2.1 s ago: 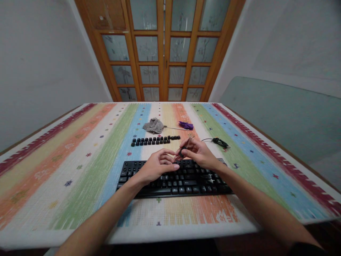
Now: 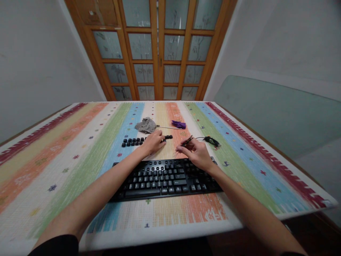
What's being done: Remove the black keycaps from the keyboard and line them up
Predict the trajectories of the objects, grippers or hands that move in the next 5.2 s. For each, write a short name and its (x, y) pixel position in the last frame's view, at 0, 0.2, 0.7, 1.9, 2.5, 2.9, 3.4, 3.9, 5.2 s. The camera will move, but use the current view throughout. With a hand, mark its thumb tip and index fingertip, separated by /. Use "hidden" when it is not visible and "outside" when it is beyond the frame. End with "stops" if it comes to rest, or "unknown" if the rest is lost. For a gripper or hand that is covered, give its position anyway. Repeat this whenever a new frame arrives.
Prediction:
thin dark keycap-prying tool: (186, 142) (186, 142) (183, 145) (172, 152) (171, 148) (177, 146) (180, 147) (181, 147) (185, 143)
small black keycap: hidden hidden hidden hidden hidden hidden (171, 159) (169, 157) (168, 140)
left hand: (165, 143)/(163, 142) (165, 143)/(163, 142) (164, 142)/(163, 142) (161, 169)/(161, 171) (162, 169)/(162, 170) (169, 167)/(169, 156) (173, 166)/(171, 154) (171, 161)/(170, 158) (170, 143)/(168, 142)
right hand: (177, 149)/(181, 147) (177, 150)/(181, 147) (176, 154)/(179, 151) (165, 159)/(168, 156) (166, 152)/(169, 153) (174, 152)/(175, 148) (177, 154)/(177, 149) (175, 153)/(177, 149) (179, 148)/(180, 145)

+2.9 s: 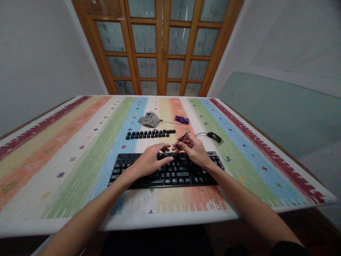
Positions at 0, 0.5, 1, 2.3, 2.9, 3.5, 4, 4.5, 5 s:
thin dark keycap-prying tool: (182, 139) (185, 140) (186, 140) (189, 136) (187, 137) (186, 140) (184, 143) (181, 144) (180, 142)
small black keycap: hidden (175, 150) (173, 149) (171, 134) stops
left hand: (172, 158)/(173, 149) (176, 158)/(175, 147) (174, 154)/(173, 151) (173, 137)/(170, 136) (173, 136)/(170, 136) (171, 137)/(170, 137) (168, 160)/(169, 162) stops
right hand: (178, 144)/(179, 141) (181, 145)/(181, 141) (180, 145)/(181, 142) (183, 141)/(184, 139) (180, 143)/(182, 141) (180, 147)/(181, 145) (177, 153)/(179, 149) (174, 152)/(178, 150) (173, 149)/(177, 149)

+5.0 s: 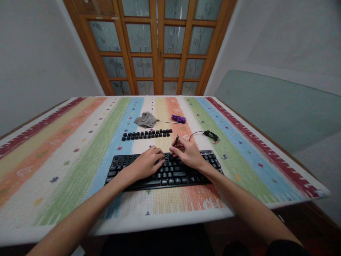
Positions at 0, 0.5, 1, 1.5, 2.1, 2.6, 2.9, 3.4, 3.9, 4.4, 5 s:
thin dark keycap-prying tool: (176, 142) (180, 139) (181, 140) (184, 137) (192, 130) (191, 130) (191, 131) (189, 131) (185, 141) (187, 140) (195, 148)
small black keycap: hidden hidden hidden (174, 151) (174, 135) (173, 134) stops
left hand: (165, 161)/(166, 163) (169, 160)/(168, 157) (170, 158)/(170, 156) (171, 154)/(172, 153) (174, 136)/(173, 136) (173, 136)/(172, 136) (173, 136)/(173, 136) (171, 135)/(171, 135) (171, 136)/(171, 134) (172, 141)/(171, 140) (172, 166)/(171, 163)
right hand: (168, 149)/(173, 149) (174, 145)/(176, 143) (174, 148)/(176, 144) (178, 144)/(180, 142) (184, 135)/(186, 134) (183, 136)/(184, 136) (183, 137)/(185, 136) (182, 138)/(184, 138) (179, 150)/(180, 148) (182, 149)/(183, 147) (191, 150)/(193, 149)

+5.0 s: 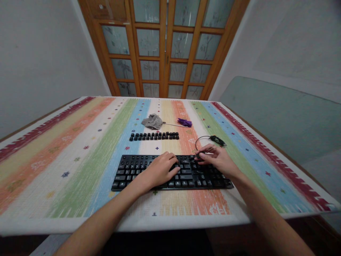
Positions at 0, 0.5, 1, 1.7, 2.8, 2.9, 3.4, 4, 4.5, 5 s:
thin dark keycap-prying tool: (203, 151) (209, 155) (207, 154) (202, 151) (198, 150) (199, 151) (203, 154) (204, 154) (200, 152) (192, 148)
right hand: (199, 154)/(200, 153) (201, 158)/(203, 155) (197, 156)/(201, 155) (194, 154)/(197, 152) (192, 156)/(194, 154) (193, 155)/(195, 154) (199, 157)/(201, 155) (200, 156)/(202, 154) (194, 156)/(195, 153) (190, 152)/(190, 156)

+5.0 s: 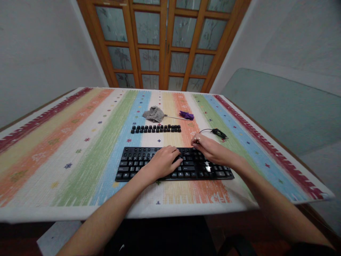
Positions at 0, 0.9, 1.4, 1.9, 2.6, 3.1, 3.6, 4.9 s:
thin dark keycap-prying tool: (196, 140) (193, 151) hidden hidden hidden (186, 145) (188, 131) hidden
wide black backspace keycap: (188, 154) (188, 154) (187, 152) (187, 151) (186, 153) (183, 146) (186, 132) (184, 130)
left hand: (181, 160)/(179, 158) (186, 154)/(184, 156) (185, 155)/(183, 154) (184, 155)/(183, 153) (185, 156)/(183, 154) (182, 148)/(180, 148) (155, 136)/(156, 132) (128, 143)/(130, 142)
right hand: (193, 145)/(193, 149) (192, 155)/(188, 156) (190, 156)/(191, 155) (191, 156)/(189, 154) (190, 157)/(187, 152) (187, 150)/(184, 147) (187, 133)/(185, 132) (160, 136)/(160, 142)

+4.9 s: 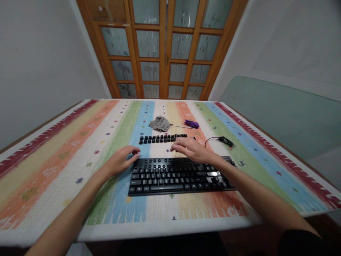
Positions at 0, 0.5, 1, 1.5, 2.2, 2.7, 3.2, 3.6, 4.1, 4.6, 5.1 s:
thin dark keycap-prying tool: hidden hidden (140, 149) (148, 157) (149, 162) (136, 159) (135, 153) (135, 150) (141, 151) (153, 150) (156, 148)
black tab keycap: (136, 171) (136, 171) (136, 171) (136, 171) hidden hidden hidden (136, 167) (134, 164) (131, 155) (139, 148)
left hand: (139, 155)/(140, 153) (132, 171)/(134, 170) (133, 171)/(133, 172) (133, 172)/(134, 171) (136, 173)/(138, 171) (132, 174)/(133, 173) (131, 172)/(134, 171) (132, 172)/(135, 171) (131, 167)/(132, 165) (127, 158)/(128, 156) (138, 151)/(139, 149)
right hand: (172, 147)/(171, 153) (142, 164)/(142, 165) (133, 154)/(140, 162) (134, 166)/(143, 166) (134, 171)/(143, 170) (124, 172)/(135, 169) (127, 163)/(132, 164) (126, 157)/(134, 163) (130, 160)/(137, 162) (140, 154)/(144, 154) (147, 155)/(148, 151)

